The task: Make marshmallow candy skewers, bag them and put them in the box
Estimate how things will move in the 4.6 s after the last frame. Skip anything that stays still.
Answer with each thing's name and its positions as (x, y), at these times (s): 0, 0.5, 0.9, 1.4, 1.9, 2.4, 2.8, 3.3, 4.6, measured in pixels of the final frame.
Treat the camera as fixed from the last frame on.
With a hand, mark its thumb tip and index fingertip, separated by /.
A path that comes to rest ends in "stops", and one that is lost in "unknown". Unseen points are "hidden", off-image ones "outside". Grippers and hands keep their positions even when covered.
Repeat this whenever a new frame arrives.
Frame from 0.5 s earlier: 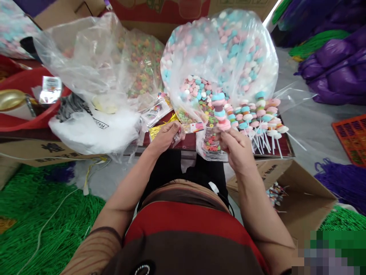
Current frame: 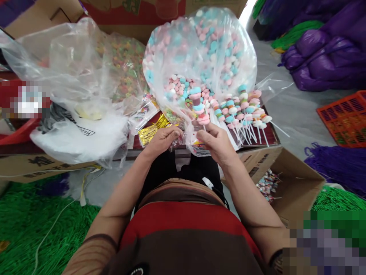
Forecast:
pastel marshmallow skewer with blue top: (199, 106) (200, 107) (202, 108) (220, 123) (209, 138) (211, 139) (211, 138) (205, 143) (183, 128)
clear printed candy bag: (190, 138) (190, 140) (189, 138) (178, 133) (182, 135) (185, 137) (186, 134) (193, 143) (183, 130)
left hand: (181, 132)/(180, 138) (183, 134)/(177, 143) (183, 134)/(181, 137) (167, 129)/(171, 130) (174, 131)/(177, 133) (179, 133)/(179, 136) (177, 132)/(176, 135) (185, 139)/(185, 139) (185, 138)/(187, 133)
right hand: (196, 130)/(194, 127) (195, 123)/(195, 134) (193, 127)/(196, 136) (222, 139)/(217, 143) (228, 143)/(224, 140) (229, 141)/(226, 139) (228, 141)/(228, 142) (221, 141)/(222, 144) (195, 151)/(191, 153)

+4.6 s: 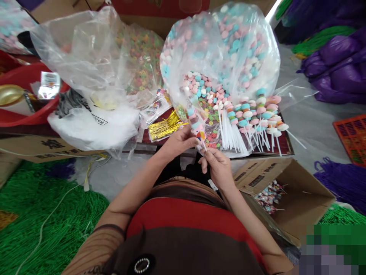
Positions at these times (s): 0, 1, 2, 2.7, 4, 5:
pastel marshmallow skewer with blue top: (196, 126) (201, 124) (209, 132) (209, 134) (205, 132) (202, 139)
clear printed candy bag: (196, 128) (201, 120) (210, 131) (209, 133) (206, 130) (204, 138)
left hand: (201, 136)/(199, 132) (208, 137)/(205, 148) (207, 148)/(204, 154) (204, 147)/(202, 154) unknown
right hand: (205, 151)/(200, 152) (201, 148)/(199, 158) (218, 127)/(220, 118) (216, 128)/(215, 119) (213, 129)/(207, 119) (206, 140)/(196, 139)

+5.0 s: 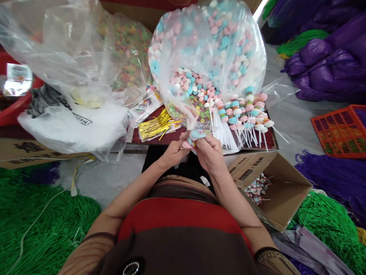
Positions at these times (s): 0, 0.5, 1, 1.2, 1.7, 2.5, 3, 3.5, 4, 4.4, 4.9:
pastel marshmallow skewer with blue top: (194, 138) (196, 152) (197, 152) (198, 153) (191, 140) (185, 113) (178, 119) (206, 144) (205, 135) (146, 114) (143, 111)
clear printed candy bag: (195, 137) (197, 152) (198, 152) (199, 153) (192, 139) (183, 109) (176, 111) (208, 140) (207, 132) (146, 110) (142, 109)
left hand: (191, 147)/(190, 151) (188, 152)/(196, 144) (190, 155)/(199, 148) (191, 155)/(199, 148) (188, 145)/(191, 149) (191, 134)/(198, 133) (192, 122)/(188, 129) (208, 156)/(204, 168) (200, 143)/(199, 155) (153, 118)/(156, 129) (148, 112)/(151, 124)
right hand: (197, 139)/(187, 138) (191, 154)/(184, 149) (191, 153)/(182, 151) (192, 155)/(182, 151) (195, 149)/(187, 136) (189, 143)/(185, 146) (184, 146)/(182, 154) (214, 141)/(194, 128) (202, 137)/(200, 129) (173, 128)/(168, 128) (169, 129)/(170, 133)

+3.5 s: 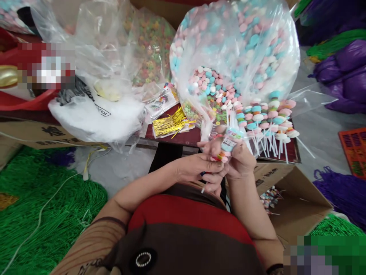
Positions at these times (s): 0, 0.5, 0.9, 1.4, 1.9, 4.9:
pastel marshmallow skewer with blue top: (225, 149) (223, 138) (163, 110) (159, 108) (183, 113) (185, 110)
clear printed candy bag: (228, 145) (226, 136) (163, 107) (158, 105) (184, 110) (183, 106)
gold twist tie: hidden hidden hidden (179, 127) (183, 126) (197, 128)
left hand: (227, 162)/(218, 173) (217, 146)/(213, 158) (169, 116)/(171, 127) (164, 109)/(166, 121) (184, 125)/(179, 129) (190, 122)/(188, 127)
right hand: (236, 146)/(212, 130) (220, 140)/(219, 131) (187, 127)/(182, 127) (182, 127)/(182, 132) (189, 129)/(187, 131) (198, 131)/(193, 134)

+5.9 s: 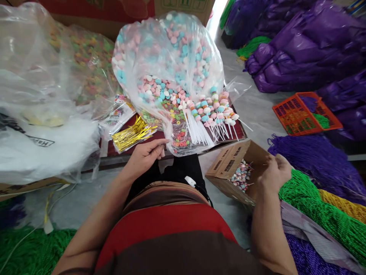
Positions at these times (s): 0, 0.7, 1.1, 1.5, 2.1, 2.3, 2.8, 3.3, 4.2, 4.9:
clear printed candy bag: hidden hidden (125, 113) (149, 134) (140, 137) (143, 137) (146, 139) (153, 139) (152, 131) (164, 146)
thin stack of printed candy bags: hidden (117, 114) (120, 115) (141, 137) (135, 142) (138, 142) (141, 144) (136, 144) (124, 145) (124, 145)
left hand: (163, 148)/(171, 144) (128, 124)/(132, 122) (139, 123)/(137, 126) (140, 132)/(139, 127) (135, 127)/(137, 128) (137, 124)/(139, 124) (143, 123)/(141, 120) (154, 140)/(152, 136) (151, 138)/(149, 128) (158, 140)/(154, 150)
right hand: (271, 154)/(269, 155) (172, 131)/(169, 131) (172, 139)/(167, 139) (156, 139)/(151, 141) (145, 132)/(145, 133) (150, 138)/(149, 139) (154, 139)/(151, 139) (156, 137)/(155, 138) (153, 133)/(154, 123) (162, 139)/(166, 139)

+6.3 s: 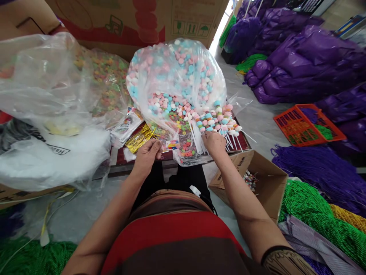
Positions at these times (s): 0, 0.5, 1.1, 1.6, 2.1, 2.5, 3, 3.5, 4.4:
clear printed candy bag: (170, 144) (163, 146) (170, 148) (169, 148) (169, 149) (167, 149) (171, 153) (168, 152) (178, 159)
pastel marshmallow skewer with pink top: (200, 125) (198, 133) (191, 149) (190, 149) (192, 149) (190, 155) (192, 156) (192, 154) hidden
left hand: (161, 141)/(161, 147) (154, 139)/(157, 141) (159, 143)/(163, 145) (159, 146)/(162, 148) (157, 145)/(161, 147) (155, 145)/(160, 148) (161, 150)/(164, 151) (158, 146)/(162, 148) (170, 157)/(174, 157)
right hand: (204, 134)/(204, 136) (204, 146)/(202, 147) (206, 151)/(203, 150) (205, 152)/(203, 152) (206, 154)/(204, 154) (204, 159)/(201, 159) (207, 160)/(206, 164) (206, 160)/(204, 161) unknown

